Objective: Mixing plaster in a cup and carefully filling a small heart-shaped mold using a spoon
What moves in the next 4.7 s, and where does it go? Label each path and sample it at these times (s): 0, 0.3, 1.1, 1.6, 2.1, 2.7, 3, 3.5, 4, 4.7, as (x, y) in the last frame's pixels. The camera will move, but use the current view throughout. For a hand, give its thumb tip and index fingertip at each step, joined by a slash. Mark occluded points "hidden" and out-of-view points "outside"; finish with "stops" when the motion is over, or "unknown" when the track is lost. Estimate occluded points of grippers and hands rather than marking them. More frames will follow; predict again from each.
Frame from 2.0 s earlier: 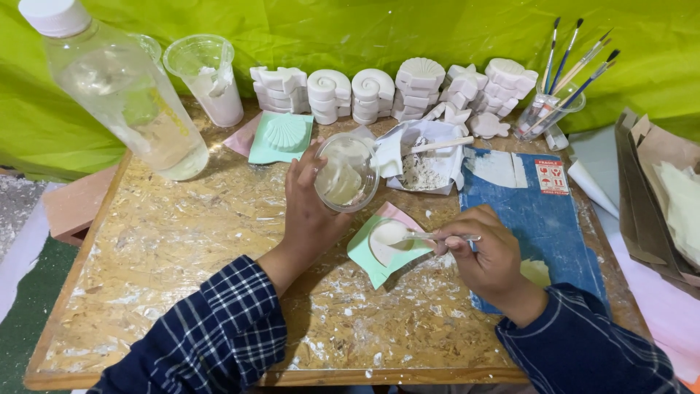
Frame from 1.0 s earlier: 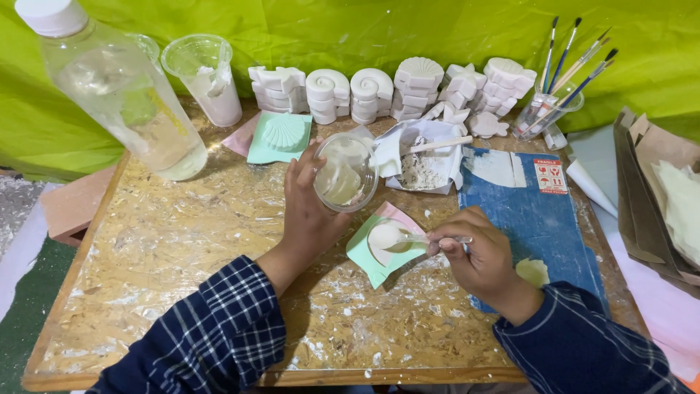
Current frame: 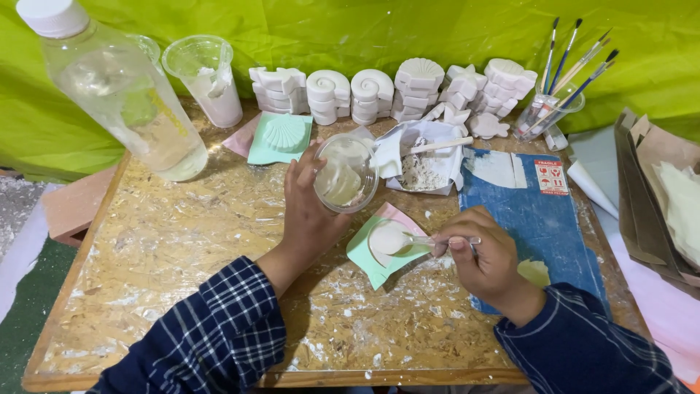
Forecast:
clear plastic plaster mixing cup: (346, 174) (345, 174) (346, 174) (345, 173) (345, 173) (345, 173) (347, 174) (353, 191) (376, 202) (355, 186)
clear plastic spoon: (420, 240) (417, 243) (430, 226) (430, 222) (436, 216) (437, 217) (433, 218) (423, 202) (386, 223) (415, 195)
left hand: (363, 198)/(324, 163) (363, 197)/(324, 163) (361, 196)/(324, 163) (360, 195)/(325, 162) (360, 196)/(325, 162) (361, 196)/(324, 161) (360, 195)/(325, 162) (375, 218)/(343, 189) (399, 246)/(384, 226) (382, 206)/(350, 171)
right hand: (454, 238)/(434, 242) (445, 241)/(429, 245) (477, 215)/(450, 223) (478, 205)/(450, 214) (485, 201)/(458, 210) (484, 206)/(454, 213) (480, 209)/(451, 214) (492, 237)/(460, 222) (402, 240)/(392, 226) (474, 184)/(449, 186)

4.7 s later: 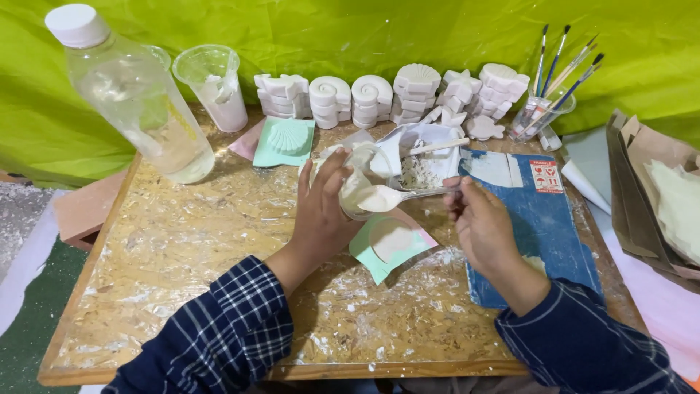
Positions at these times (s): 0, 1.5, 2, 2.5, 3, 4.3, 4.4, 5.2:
clear plastic plaster mixing cup: (357, 184) (371, 193) (381, 196) (382, 194) (387, 193) (382, 192) (386, 192) (388, 193)
clear plastic spoon: (413, 194) (416, 193) (393, 219) (399, 223) (392, 224) (405, 214) (394, 216) hidden
left hand: (382, 204)/(352, 169) (392, 220)/(370, 198) (400, 236)/(389, 224) (395, 231)/(385, 223) (397, 238)/(389, 225) (391, 230)/(377, 215) (396, 229)/(386, 217) (399, 229)/(390, 219)
right hand: (470, 182)/(447, 185) (474, 209)/(449, 203) (407, 226)/(395, 222) (412, 248)/(401, 235) (400, 239)/(399, 231) (418, 230)/(409, 222) (409, 227)/(399, 221) (399, 229)/(396, 230)

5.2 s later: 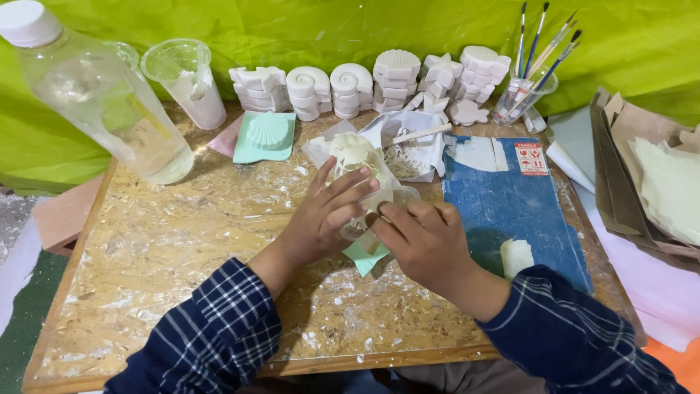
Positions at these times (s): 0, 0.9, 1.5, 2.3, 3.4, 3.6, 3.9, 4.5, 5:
clear plastic plaster mixing cup: (367, 184) (359, 185) (338, 173) (329, 171) (333, 180) (341, 183) (357, 188) (369, 167) (381, 145)
clear plastic spoon: hidden (373, 203) (404, 181) (435, 198) (423, 212) (445, 189) (375, 212) (392, 202) (409, 185)
left hand: (382, 219)/(370, 210) (375, 214)/(357, 198) (363, 196)/(324, 162) (352, 197)/(304, 172) (355, 203)/(309, 185) (365, 220)/(330, 190) (381, 225)/(364, 211) (387, 203)/(382, 198) (401, 189)/(404, 184)
right hand: (380, 220)/(378, 221) (379, 220)/(372, 210) (463, 161)/(442, 165) (493, 166)/(465, 185) (477, 204)/(447, 207) (518, 171)/(492, 176) (387, 224)/(379, 215) (419, 205)/(398, 206) (418, 187)/(409, 184)

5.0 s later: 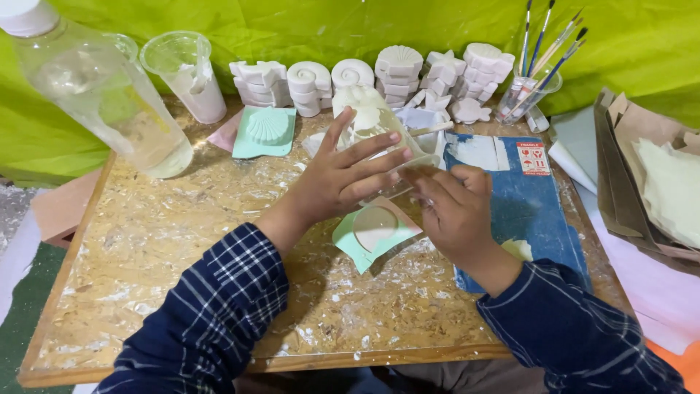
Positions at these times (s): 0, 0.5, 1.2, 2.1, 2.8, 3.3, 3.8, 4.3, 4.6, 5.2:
clear plastic plaster mixing cup: (378, 140) (360, 136) (377, 145) (356, 146) (367, 158) (373, 170) (372, 177) (357, 164) (365, 172) (372, 176)
left hand: (398, 185)/(400, 180) (390, 174)/(409, 164) (405, 192)/(419, 180) (396, 182)/(405, 177) (373, 155)/(424, 209) (351, 158)/(412, 204) (328, 145)/(325, 113) (322, 129)/(308, 109) (335, 136)/(317, 117) (339, 145)/(324, 117)
right hand: (415, 184)/(407, 180) (425, 180)/(410, 170) (425, 185)/(426, 191) (449, 174)/(431, 171) (434, 183)/(437, 148) (416, 203)/(415, 185) (417, 201)/(413, 188) (424, 192)/(421, 186) (428, 197)/(427, 199) (433, 192)/(432, 192)

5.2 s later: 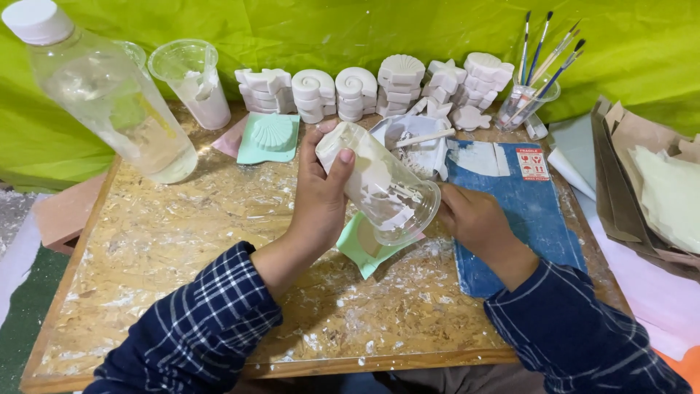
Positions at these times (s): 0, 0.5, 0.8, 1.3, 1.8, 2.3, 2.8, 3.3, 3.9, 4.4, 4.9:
clear plastic plaster mixing cup: (378, 182) (382, 182) (384, 182) (381, 181) (381, 181) (374, 180) (373, 179) (367, 174) (355, 166) (359, 169) (362, 172)
clear plastic spoon: (405, 188) (411, 186) (411, 192) (407, 197) (412, 186) (416, 187) (416, 190) (409, 189) (417, 193) (425, 194) (427, 192)
left hand: (347, 151)/(331, 124) (344, 156)/(331, 127) (345, 158)/(332, 130) (340, 159)/(333, 131) (337, 155)/(329, 126) (329, 149)/(323, 123) (333, 145)/(324, 121) (321, 140)/(314, 119) (301, 134)/(302, 118) (306, 134)/(306, 116) (309, 133)/(310, 116)
right hand: (437, 198)/(435, 198) (439, 194)/(441, 190) (426, 206)/(427, 204) (432, 210)/(424, 206) (448, 193)/(440, 188) (459, 180)/(445, 185) (460, 181)/(449, 188) (450, 193)/(441, 196) (467, 189)/(457, 198) (486, 178)/(466, 186) (484, 175)/(466, 180)

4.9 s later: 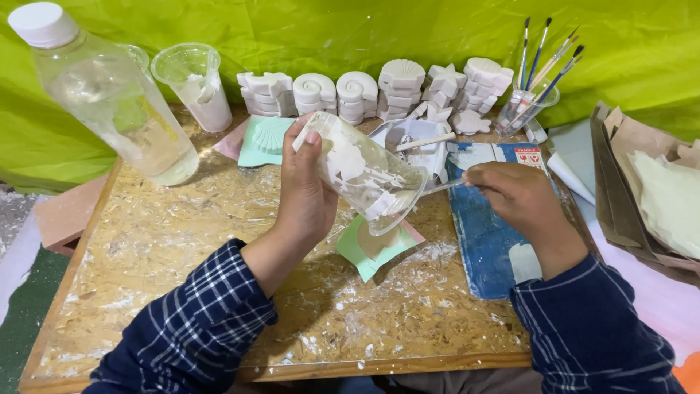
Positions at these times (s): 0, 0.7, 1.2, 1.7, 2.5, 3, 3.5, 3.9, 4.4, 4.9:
clear plastic plaster mixing cup: (362, 172) (362, 172) (371, 175) (375, 179) (378, 180) (378, 184) (367, 179) (368, 180) (369, 183) (364, 174)
clear plastic spoon: (427, 193) (427, 196) (405, 183) (401, 194) (396, 202) (406, 200) (398, 188) (420, 189) (416, 195) (419, 198)
left hand: (310, 133)/(312, 117) (313, 134)/(311, 116) (331, 141)/(323, 128) (328, 143)/(327, 125) (324, 156)/(324, 123) (325, 160)/(332, 125) (316, 157)/(318, 121) (320, 153)/(319, 123) (320, 142)/(321, 130) (312, 137)/(314, 126)
right hand: (483, 176)/(465, 181) (486, 176)/(471, 183) (438, 193)/(435, 200) (441, 204)/(430, 208) (424, 221)/(413, 215) (424, 215)/(414, 206) (438, 196)/(429, 188) (465, 180)/(452, 181) (464, 189)/(453, 195) (459, 199)/(454, 204)

